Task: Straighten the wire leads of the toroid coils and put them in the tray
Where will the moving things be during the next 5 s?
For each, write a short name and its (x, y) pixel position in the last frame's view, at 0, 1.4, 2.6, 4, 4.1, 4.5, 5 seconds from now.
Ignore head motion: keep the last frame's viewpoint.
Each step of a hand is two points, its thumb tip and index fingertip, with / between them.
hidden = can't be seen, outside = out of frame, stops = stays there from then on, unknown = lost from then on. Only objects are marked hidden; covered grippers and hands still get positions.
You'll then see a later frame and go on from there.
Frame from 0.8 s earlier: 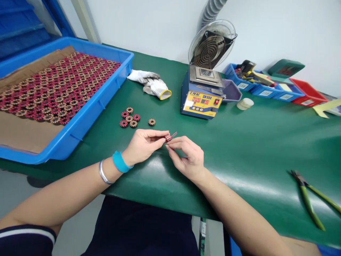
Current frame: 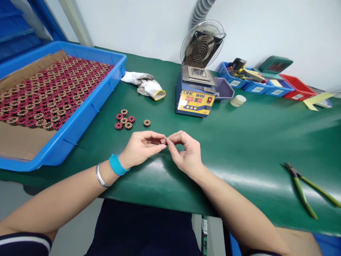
right hand: (168, 140)/(168, 147) (170, 150)/(173, 152) (165, 141)/(166, 140) (165, 149)/(167, 149) (164, 149)/(166, 151) (174, 139)/(176, 140) (166, 142)/(167, 144)

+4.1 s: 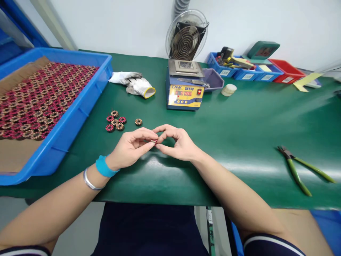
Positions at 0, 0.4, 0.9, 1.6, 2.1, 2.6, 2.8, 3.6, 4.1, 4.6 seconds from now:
red-wound toroid coil: (155, 142) (153, 138) (152, 136) (152, 136) (152, 137) (151, 136) (152, 137) (147, 132) (152, 138) (150, 136)
left hand: (155, 143)/(159, 140) (154, 141)/(155, 136) (155, 140)/(156, 132) (155, 143)/(154, 135) (155, 144)/(155, 136) (153, 142)/(153, 133) (154, 142)/(155, 136) (151, 138)/(149, 130) (153, 144)/(154, 138) (153, 141)/(151, 133)
right hand: (156, 146)/(158, 148) (163, 135)/(167, 136) (155, 139)/(158, 141) (156, 135)/(158, 141) (155, 136)/(158, 142) (166, 126)/(164, 130) (154, 140)/(157, 140) (152, 149)/(153, 152) (155, 136)/(158, 142) (158, 138)/(150, 138)

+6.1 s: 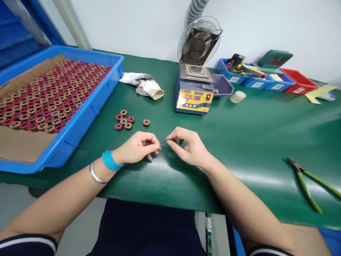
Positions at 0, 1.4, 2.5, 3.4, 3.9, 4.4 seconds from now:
red-wound toroid coil: (157, 147) (156, 143) (157, 146) (152, 149) (147, 145) (148, 143)
left hand: (161, 147)/(158, 150) (161, 139)/(157, 143) (160, 144)/(159, 148) (158, 147)/(158, 153) (158, 145)/(157, 150) (158, 144)/(157, 148)
right hand: (167, 142)/(166, 145) (162, 144)/(157, 143) (163, 144)/(159, 143) (162, 146)/(163, 153) (163, 148)/(160, 149) (164, 148)/(160, 144)

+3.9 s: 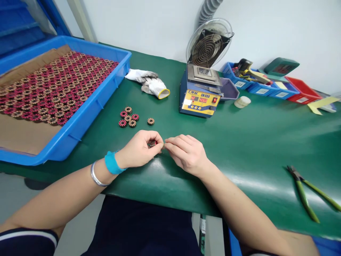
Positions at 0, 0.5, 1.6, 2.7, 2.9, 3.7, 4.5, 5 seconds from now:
red-wound toroid coil: (152, 144) (153, 142) (153, 145) (154, 148) (156, 146) (154, 143) (159, 133) (160, 131)
left hand: (163, 145)/(161, 150) (163, 144)/(161, 148) (162, 145)/(161, 150) (163, 147)/(162, 152) (163, 143)/(161, 148) (157, 135)/(166, 134) (167, 135)/(165, 127) (167, 135)/(163, 123)
right hand: (168, 148)/(164, 149) (169, 148)/(166, 144) (164, 145)/(166, 148) (165, 143)/(167, 151) (166, 146)/(166, 145) (162, 149)/(165, 144) (178, 129)/(178, 138) (173, 134)/(176, 141)

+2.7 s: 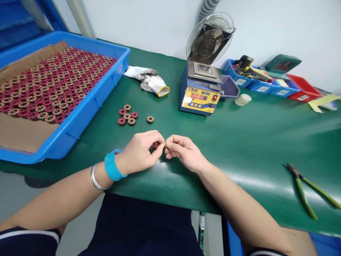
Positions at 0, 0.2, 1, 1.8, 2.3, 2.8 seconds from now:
red-wound toroid coil: (154, 146) (156, 145) (154, 141) (158, 131) (160, 129) (163, 134)
left hand: (163, 145)/(162, 150) (163, 141)/(161, 146) (157, 133)/(166, 132) (166, 133)/(165, 125) (167, 133)/(163, 121) (168, 141)/(166, 126)
right hand: (165, 141)/(167, 149) (166, 144)/(165, 144) (161, 147)/(164, 142) (178, 127)/(178, 137) (172, 132)/(176, 139) (176, 129)/(175, 131)

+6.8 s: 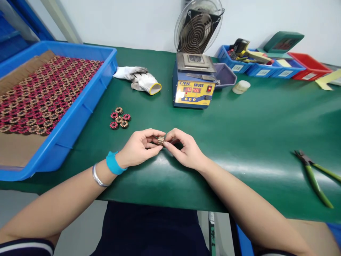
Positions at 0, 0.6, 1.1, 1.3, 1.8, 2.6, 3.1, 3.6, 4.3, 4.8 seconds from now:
left hand: (164, 148)/(167, 136) (166, 145)/(165, 136) (169, 147)/(167, 136) (168, 148)/(167, 137) (167, 147)/(162, 136) (167, 151)/(166, 139) (168, 149)/(170, 144) (167, 148)/(167, 137) (165, 147)/(166, 137) (166, 149)/(166, 140)
right hand: (165, 143)/(167, 145) (182, 127)/(183, 134) (165, 143)/(166, 143) (165, 142)/(167, 144) (167, 153)/(168, 154) (173, 137)/(177, 144) (168, 146)/(172, 149) (166, 143)/(168, 144) (164, 159)/(165, 157) (167, 141)/(169, 147)

